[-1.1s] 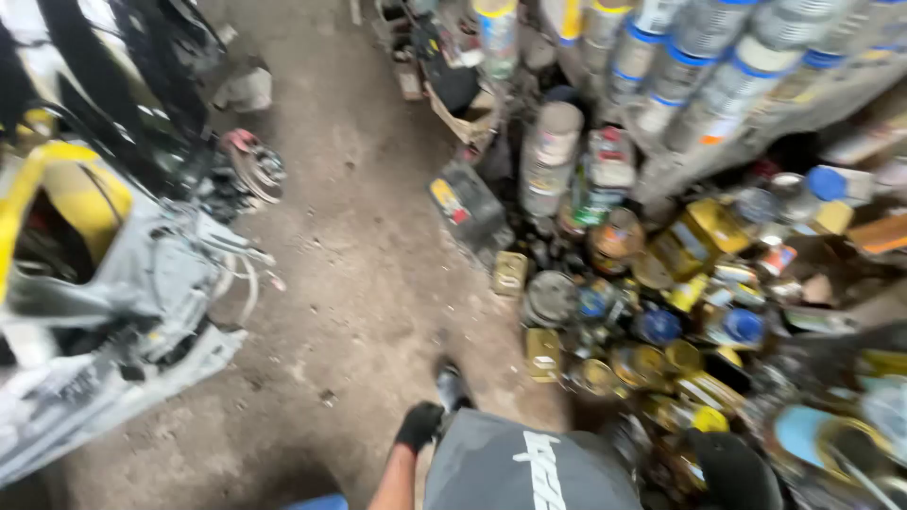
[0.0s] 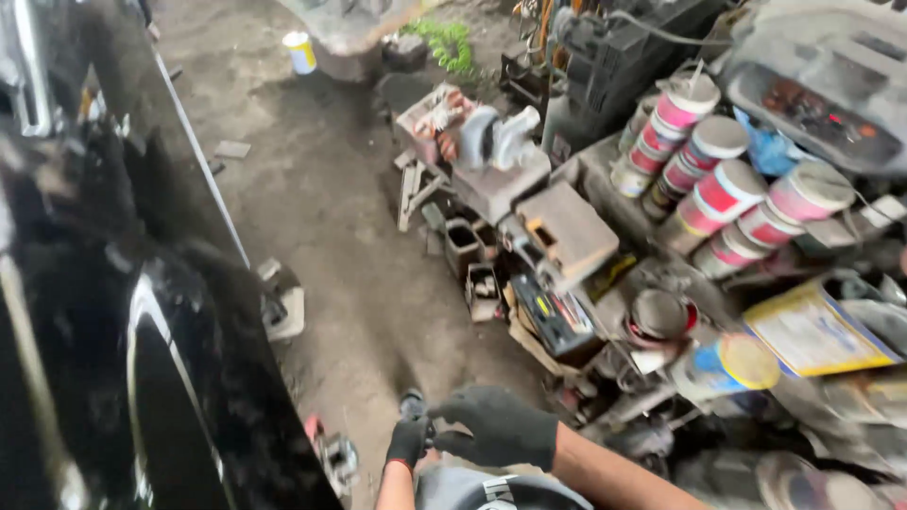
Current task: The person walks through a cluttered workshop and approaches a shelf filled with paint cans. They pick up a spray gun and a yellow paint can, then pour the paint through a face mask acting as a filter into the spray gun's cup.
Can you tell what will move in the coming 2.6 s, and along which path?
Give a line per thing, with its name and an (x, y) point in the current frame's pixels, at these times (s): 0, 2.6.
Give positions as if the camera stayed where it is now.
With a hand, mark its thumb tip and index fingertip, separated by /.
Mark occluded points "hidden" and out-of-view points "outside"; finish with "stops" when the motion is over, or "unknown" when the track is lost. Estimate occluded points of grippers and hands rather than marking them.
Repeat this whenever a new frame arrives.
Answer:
left hand: (429, 416)/(432, 425) (254, 197)/(254, 205)
right hand: (444, 437)/(433, 412) outside

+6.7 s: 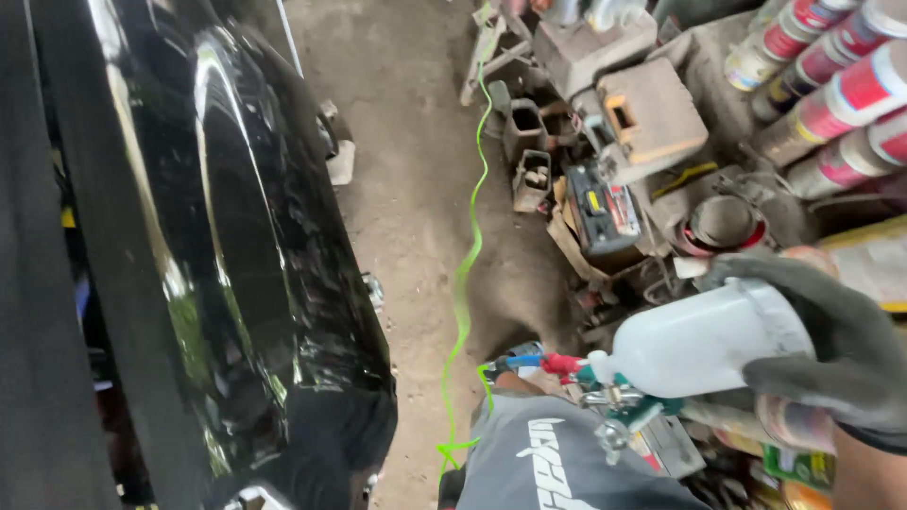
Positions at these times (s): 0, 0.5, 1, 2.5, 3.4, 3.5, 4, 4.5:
green spray gun with white cup: (655, 366) (758, 460) outside outside outside outside outside outside
white round cup lid: (787, 326) (848, 442) outside outside outside outside outside hidden
green coiled air hose: (465, 269) (588, 242) outside outside outside outside outside outside
right hand: (756, 377)/(733, 271) (858, 481)/(834, 370) outside outside outside outside outside outside

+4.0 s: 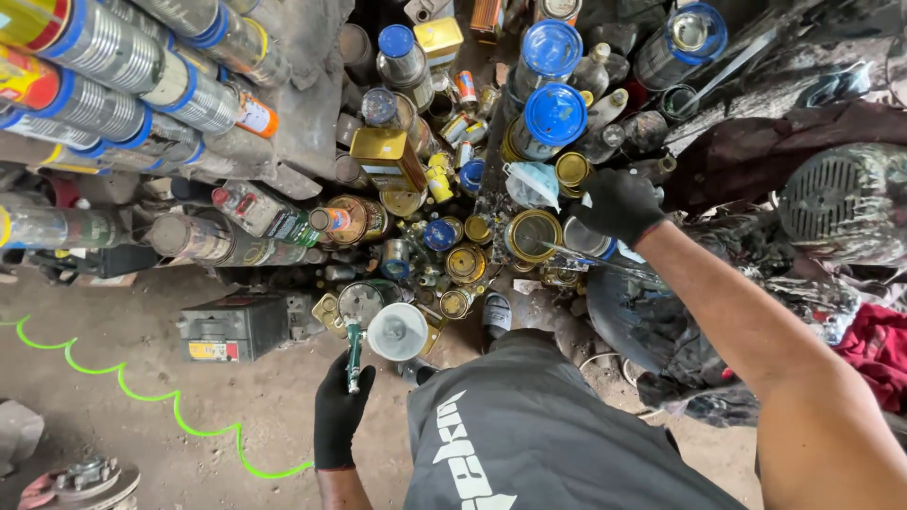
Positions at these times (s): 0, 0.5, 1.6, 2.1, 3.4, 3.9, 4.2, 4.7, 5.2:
green spray gun with white cup: (380, 339) (374, 348) (382, 338) (389, 332) (399, 333) (399, 326) stops
white round cup lid: (588, 201) hidden hidden hidden hidden hidden (564, 240) stops
light blue face mask: (533, 186) (526, 185) (544, 178) (549, 179) (536, 194) (540, 197) (549, 197) hidden hidden
green coiled air hose: (153, 398) (118, 410) (133, 400) (132, 396) (151, 396) (148, 389) (145, 392) stops
left hand: (371, 372)/(354, 352) (368, 378)/(347, 356) (369, 369)/(351, 347) (374, 361)/(353, 338) (382, 363)/(361, 341) (383, 356)/(358, 329) stops
right hand: (580, 216)/(589, 182) (537, 186)/(545, 184) (555, 176)/(563, 178) (557, 185)/(569, 187) (531, 196)/(538, 187) (545, 204)/(551, 194) (552, 200)/(556, 191) (562, 205)/(557, 201) (572, 197)/(572, 193)

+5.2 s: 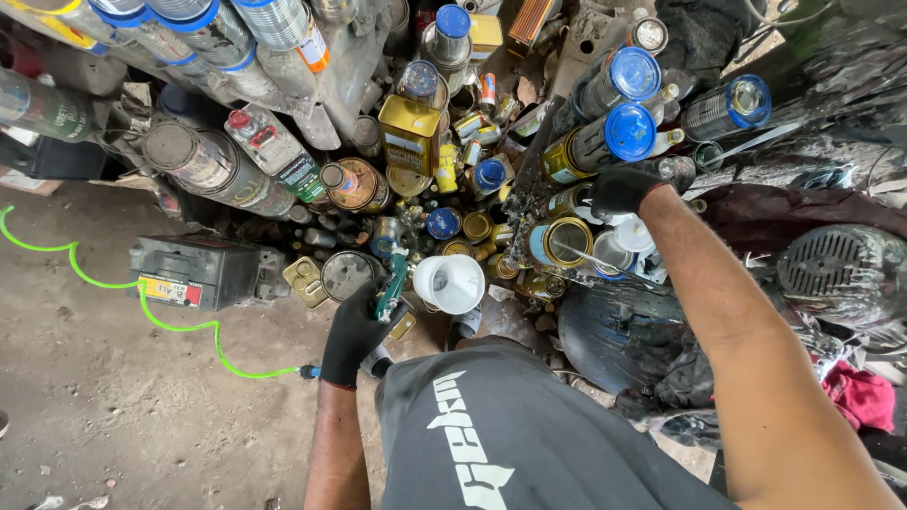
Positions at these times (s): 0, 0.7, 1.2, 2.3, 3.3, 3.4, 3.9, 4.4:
green spray gun with white cup: (428, 285) (404, 256) (350, 249) (355, 258) (371, 259) (391, 266) (381, 261) (367, 255)
light blue face mask: hidden (587, 213) (404, 301) (399, 299) (395, 315) (399, 320) (400, 309) (399, 293)
green coiled air hose: (142, 289) (123, 289) (77, 293) (73, 300) (64, 311) (47, 310) (57, 306) (73, 301)
left hand: (406, 309)/(387, 281) (390, 288)/(384, 275) (357, 282)/(357, 271) (368, 301)/(356, 270) (372, 297)/(370, 283) (383, 310)/(374, 286) (377, 307)/(373, 281) (376, 294)/(371, 273)
right hand: (603, 207)/(602, 204) (585, 195)/(588, 175) (407, 284)/(391, 270) (424, 267)/(388, 267) (406, 307)/(389, 297) (401, 293)/(393, 284) (415, 309)/(406, 302) (412, 272)/(398, 264)

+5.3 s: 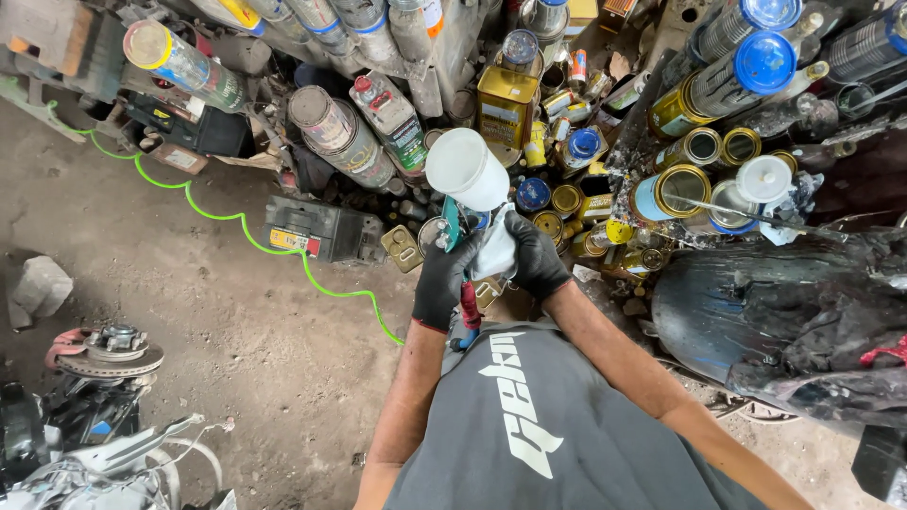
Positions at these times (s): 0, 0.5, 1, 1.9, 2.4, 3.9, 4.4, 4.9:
green spray gun with white cup: (465, 203) (467, 204) (459, 193) (473, 213) (480, 216) (452, 245) (458, 251) (457, 257)
light blue face mask: (493, 248) (499, 250) (520, 243) (509, 204) (508, 207) (491, 238) (513, 271) (499, 277)
green coiled air hose: (244, 225) (242, 225) (219, 228) (199, 235) (195, 229) (204, 226) (197, 251) (192, 255)
left hand: (480, 238)/(481, 222) (481, 245)/(483, 229) (461, 230)/(451, 207) (480, 238)/(470, 212) (486, 244)/(467, 213) (452, 254)/(447, 230) (470, 279)/(442, 243) (471, 280)/(436, 245)
right hand: (511, 216)/(493, 217) (520, 214)/(502, 219) (531, 209)/(532, 225) (506, 167)/(514, 168) (518, 167)/(520, 156) (526, 235)/(527, 233) (540, 225)/(522, 232) (519, 278)/(520, 276)

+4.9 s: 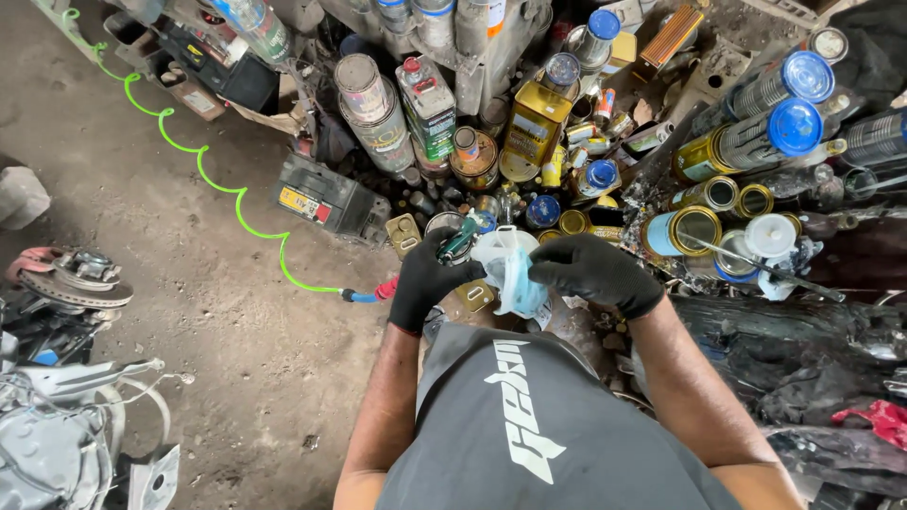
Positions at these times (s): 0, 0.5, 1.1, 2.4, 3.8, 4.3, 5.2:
light blue face mask: (513, 271) (512, 271) (515, 265) (512, 279) (498, 259) (498, 270) (504, 264)
green coiled air hose: (220, 186) (217, 190) (217, 186) (227, 179) (230, 188) (230, 187) (284, 187)
left hand: (483, 271)/(454, 232) (483, 270)/(455, 231) (484, 278)/(457, 239) (478, 284)/(458, 250) (466, 268)/(448, 244) (469, 273)/(452, 251) (473, 266)/(468, 248)
right hand: (534, 274)/(533, 275) (529, 278)/(531, 275) (529, 230)/(521, 231) (533, 255)/(520, 246) (507, 261)/(510, 226) (503, 272)/(506, 220) (594, 261)/(623, 215)

